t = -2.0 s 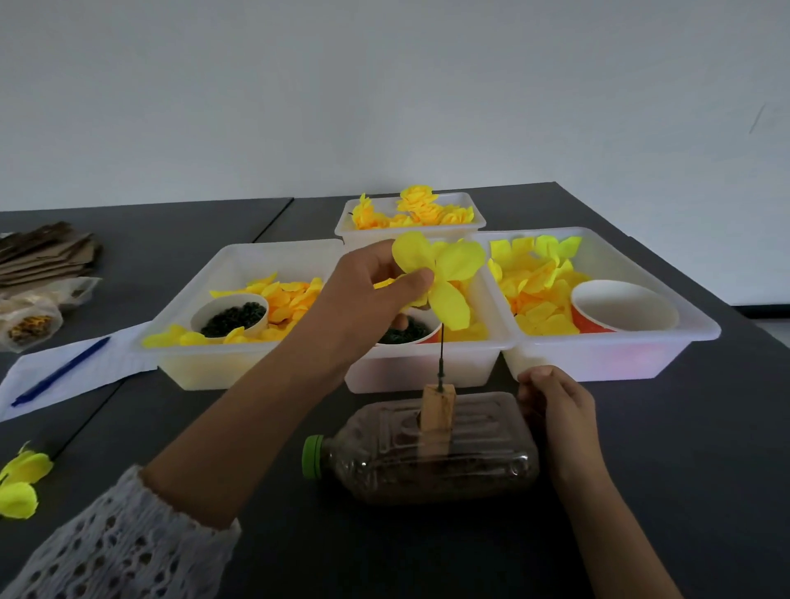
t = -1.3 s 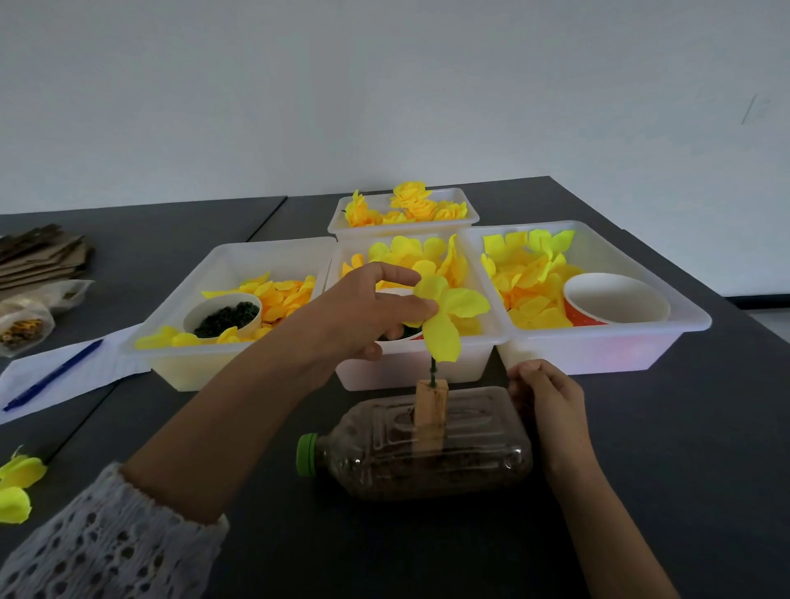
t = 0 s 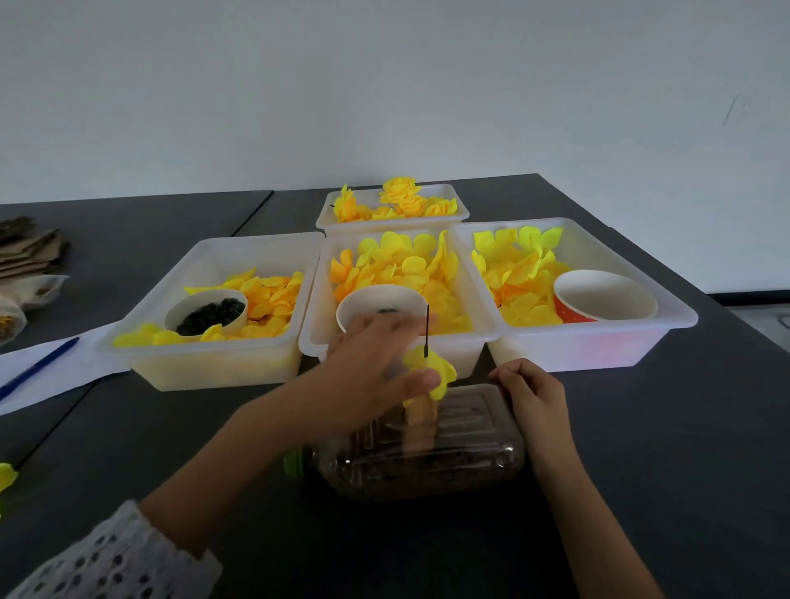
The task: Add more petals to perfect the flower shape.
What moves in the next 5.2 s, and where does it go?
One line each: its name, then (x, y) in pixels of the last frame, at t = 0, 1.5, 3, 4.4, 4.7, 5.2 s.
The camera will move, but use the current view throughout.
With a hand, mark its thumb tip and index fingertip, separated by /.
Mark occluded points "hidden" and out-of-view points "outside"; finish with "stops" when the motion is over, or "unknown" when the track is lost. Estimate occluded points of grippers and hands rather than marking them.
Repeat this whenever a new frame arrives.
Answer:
small dark green plastic spacer: hidden hidden (409, 268) (454, 312) (452, 309) (445, 360)
left hand: (449, 366)/(441, 323) (479, 378)/(453, 377) (466, 371)/(451, 380) stops
right hand: (502, 371)/(488, 382) (376, 302)/(374, 307) (382, 256)/(380, 253) (407, 290)/(410, 300) (408, 289)/(409, 297) (428, 279)/(425, 309)

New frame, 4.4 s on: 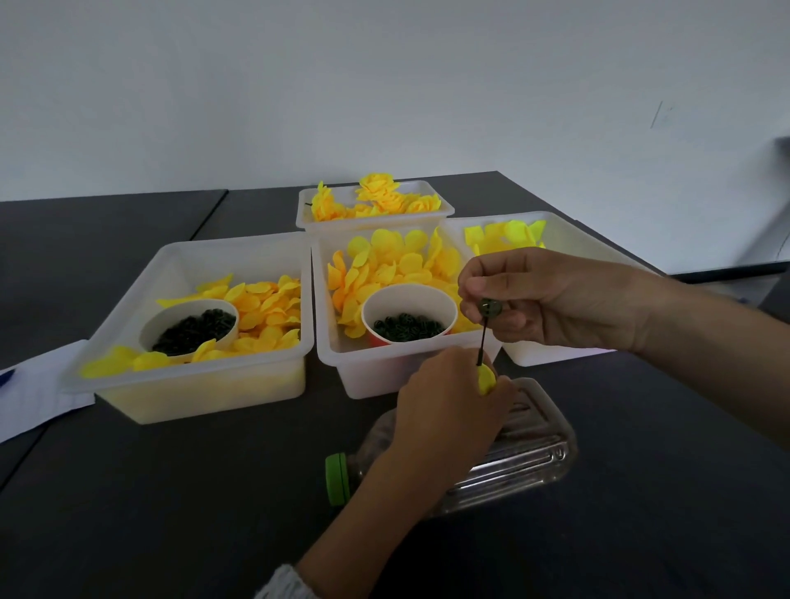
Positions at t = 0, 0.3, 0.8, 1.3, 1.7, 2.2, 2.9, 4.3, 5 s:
small dark green plastic spacer: (490, 308) (488, 304) (481, 358) (479, 367) stops
yellow rounded four-lobed petal piece: hidden hidden hidden hidden hidden hidden (463, 267) (516, 263) (492, 304)
left hand: (503, 369)/(485, 375) (505, 370)/(488, 378) (501, 368)/(488, 379) (508, 380)/(502, 378) (531, 388)/(535, 367) (518, 379)/(514, 382) (538, 386)/(507, 343) (490, 278)/(441, 217) (424, 285)/(444, 284)
right hand: (467, 286)/(469, 297) (469, 285)/(466, 294) (490, 273)/(481, 306) (459, 356)/(484, 360) (461, 365)/(481, 368) (491, 365)/(477, 359) (490, 255)/(495, 255) (556, 254)/(525, 281) (518, 289)/(512, 318)

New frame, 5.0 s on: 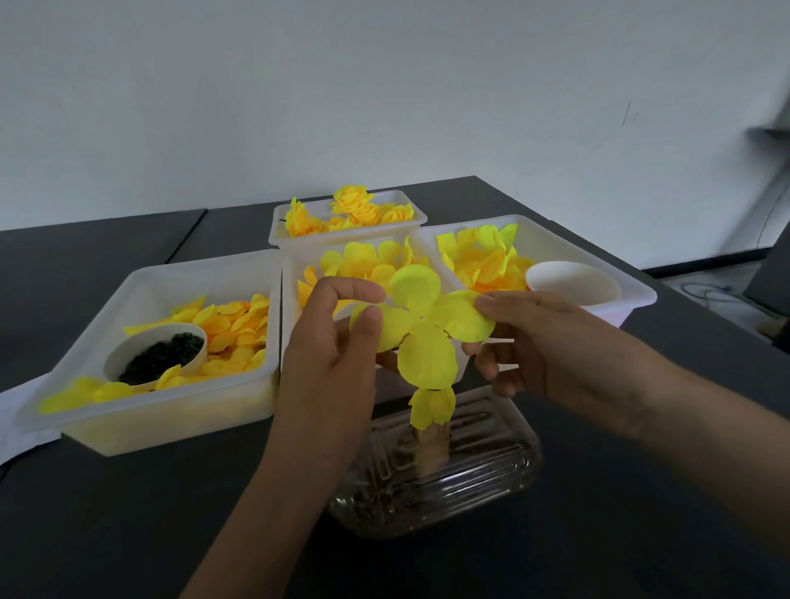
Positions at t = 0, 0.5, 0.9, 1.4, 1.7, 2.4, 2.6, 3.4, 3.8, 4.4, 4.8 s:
yellow rounded four-lobed petal piece: (423, 321) (444, 312) (436, 324) (433, 381) (448, 409) stops
yellow rounded four-lobed petal piece: hidden hidden hidden hidden hidden hidden (420, 227) (433, 324) (432, 318) (435, 360) (433, 386)
left hand: (370, 302)/(389, 300) (381, 309)/(405, 302) (373, 326)/(389, 320) (379, 381)/(396, 380) (356, 365)/(371, 365) (301, 377)/(322, 391) (307, 365)/(328, 380) (385, 330)/(381, 380) (384, 328)/(386, 373) (397, 369)/(387, 412) (407, 401)/(398, 434)
right hand: (467, 299)/(459, 330) (487, 288)/(475, 315) (477, 305)/(473, 340) (471, 358)/(478, 392) (486, 321)/(508, 360) (433, 259)/(422, 255) (440, 206)/(448, 212) (433, 284)/(441, 313) (443, 265)/(454, 298) (433, 307)/(455, 337) (434, 344)/(469, 369)

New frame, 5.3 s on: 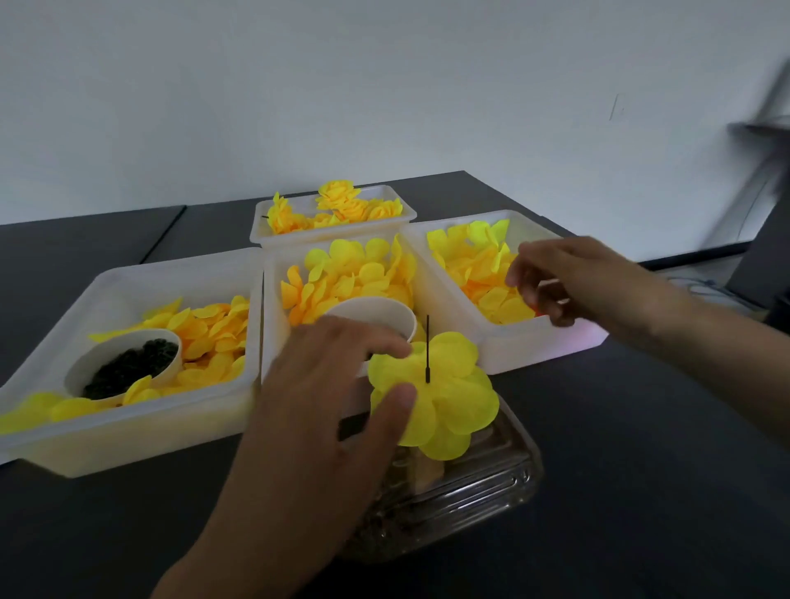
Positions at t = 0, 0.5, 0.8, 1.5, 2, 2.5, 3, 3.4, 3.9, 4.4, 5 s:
yellow rounded four-lobed petal piece: (431, 385) (453, 400) (453, 400) (454, 417) stops
yellow pointed four-lobed petal piece: hidden hidden hidden (500, 271) (521, 219) (571, 274) (633, 451) (622, 388) (610, 399) (580, 448) (597, 530)
yellow pointed four-lobed petal piece: hidden hidden hidden (507, 300) (544, 292) (621, 342) (758, 541) (595, 468) (591, 478) stops
left hand: (408, 378)/(410, 355) (475, 433)/(472, 365) (474, 441)/(471, 366) (413, 373)/(409, 302) (470, 354)/(466, 287) (586, 435)/(612, 378) (633, 496)/(651, 477) (597, 438)/(555, 363) (566, 443)/(517, 346) (511, 466)/(555, 421) (595, 560)/(597, 529)
right hand: (515, 250)/(508, 289) (507, 293)/(486, 286) (490, 309)/(476, 297) (502, 276)/(499, 250) (522, 239)/(532, 243) (573, 295)/(599, 309) (590, 469)/(611, 511) (596, 475)/(574, 391) (671, 438)/(573, 413) (577, 473)/(583, 512) (551, 441)/(498, 451)

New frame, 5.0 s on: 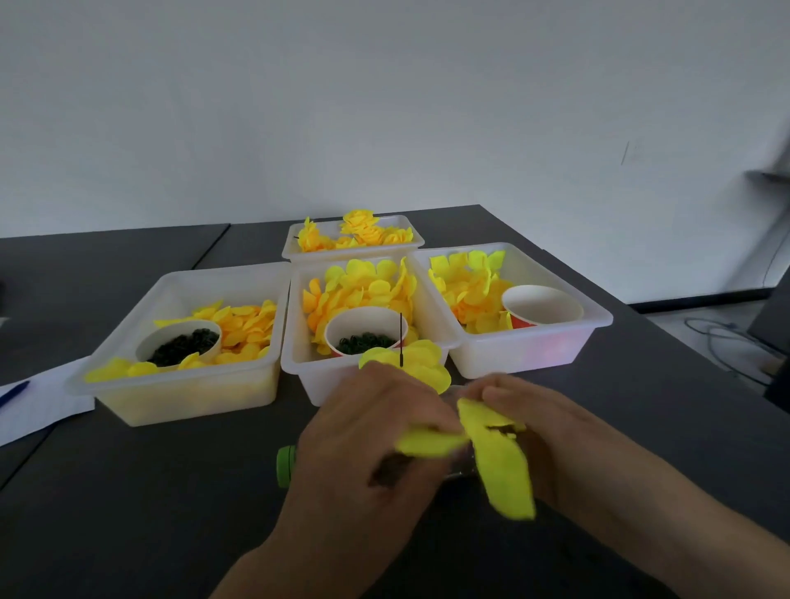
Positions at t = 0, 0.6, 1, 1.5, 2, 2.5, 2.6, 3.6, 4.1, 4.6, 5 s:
yellow pointed four-lobed petal piece: (476, 442) (401, 308) (398, 304) (405, 306) (403, 318) (404, 367) stops
left hand: (457, 441)/(455, 419) (371, 292)/(372, 300) (354, 307)/(354, 353) (358, 294)/(348, 341) (363, 309)/(358, 351) (368, 358)/(359, 393) (372, 362)/(363, 396) (372, 315)/(374, 331) (401, 332)/(397, 336) (392, 312)/(398, 320) (395, 290)/(383, 322)
right hand: (460, 392)/(431, 401) (424, 276)/(442, 311) (422, 282)/(429, 324) (441, 290)/(449, 329) (434, 313)/(446, 347) (432, 358)/(451, 390) (432, 365)/(452, 399) (518, 374)/(535, 376) (392, 332)/(402, 340) (388, 312)/(408, 341) (411, 305)/(412, 332)

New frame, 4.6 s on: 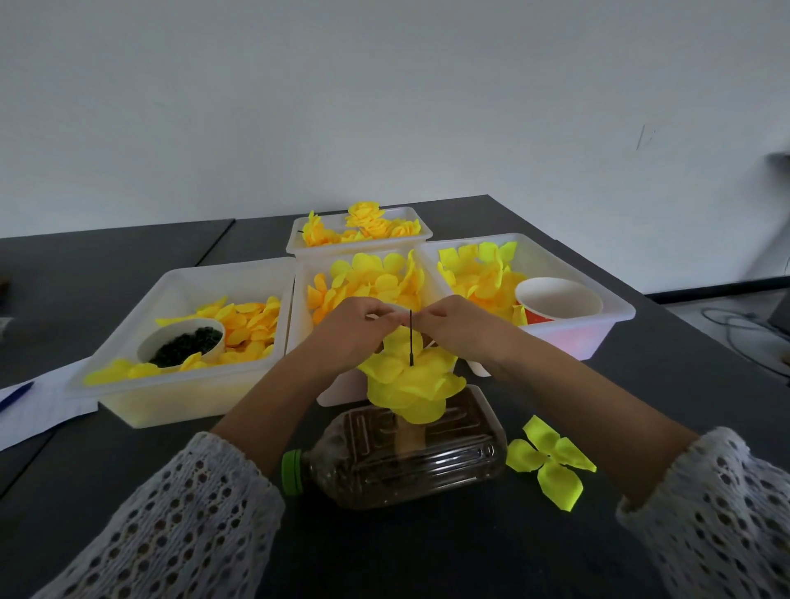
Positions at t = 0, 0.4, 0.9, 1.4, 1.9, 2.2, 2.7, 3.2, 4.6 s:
yellow pointed four-lobed petal piece: (549, 459) (549, 459) (549, 459) (575, 437) (510, 370) (474, 354) (405, 252) (409, 315) (412, 311)
left hand: (401, 309)/(407, 317) (403, 286)/(390, 319) (314, 303)/(339, 311) (412, 347)/(432, 338) (523, 353)/(529, 337) (460, 341)/(475, 335) (396, 252)/(414, 240) (353, 299)/(364, 353) (359, 322)/(371, 377)
right hand: (396, 310)/(418, 340) (420, 301)/(422, 330) (567, 430)/(600, 439) (583, 421)/(605, 444) (527, 333)/(518, 383) (556, 344)/(532, 380) (450, 204)/(465, 268) (421, 279)/(445, 317) (424, 283)/(439, 321)

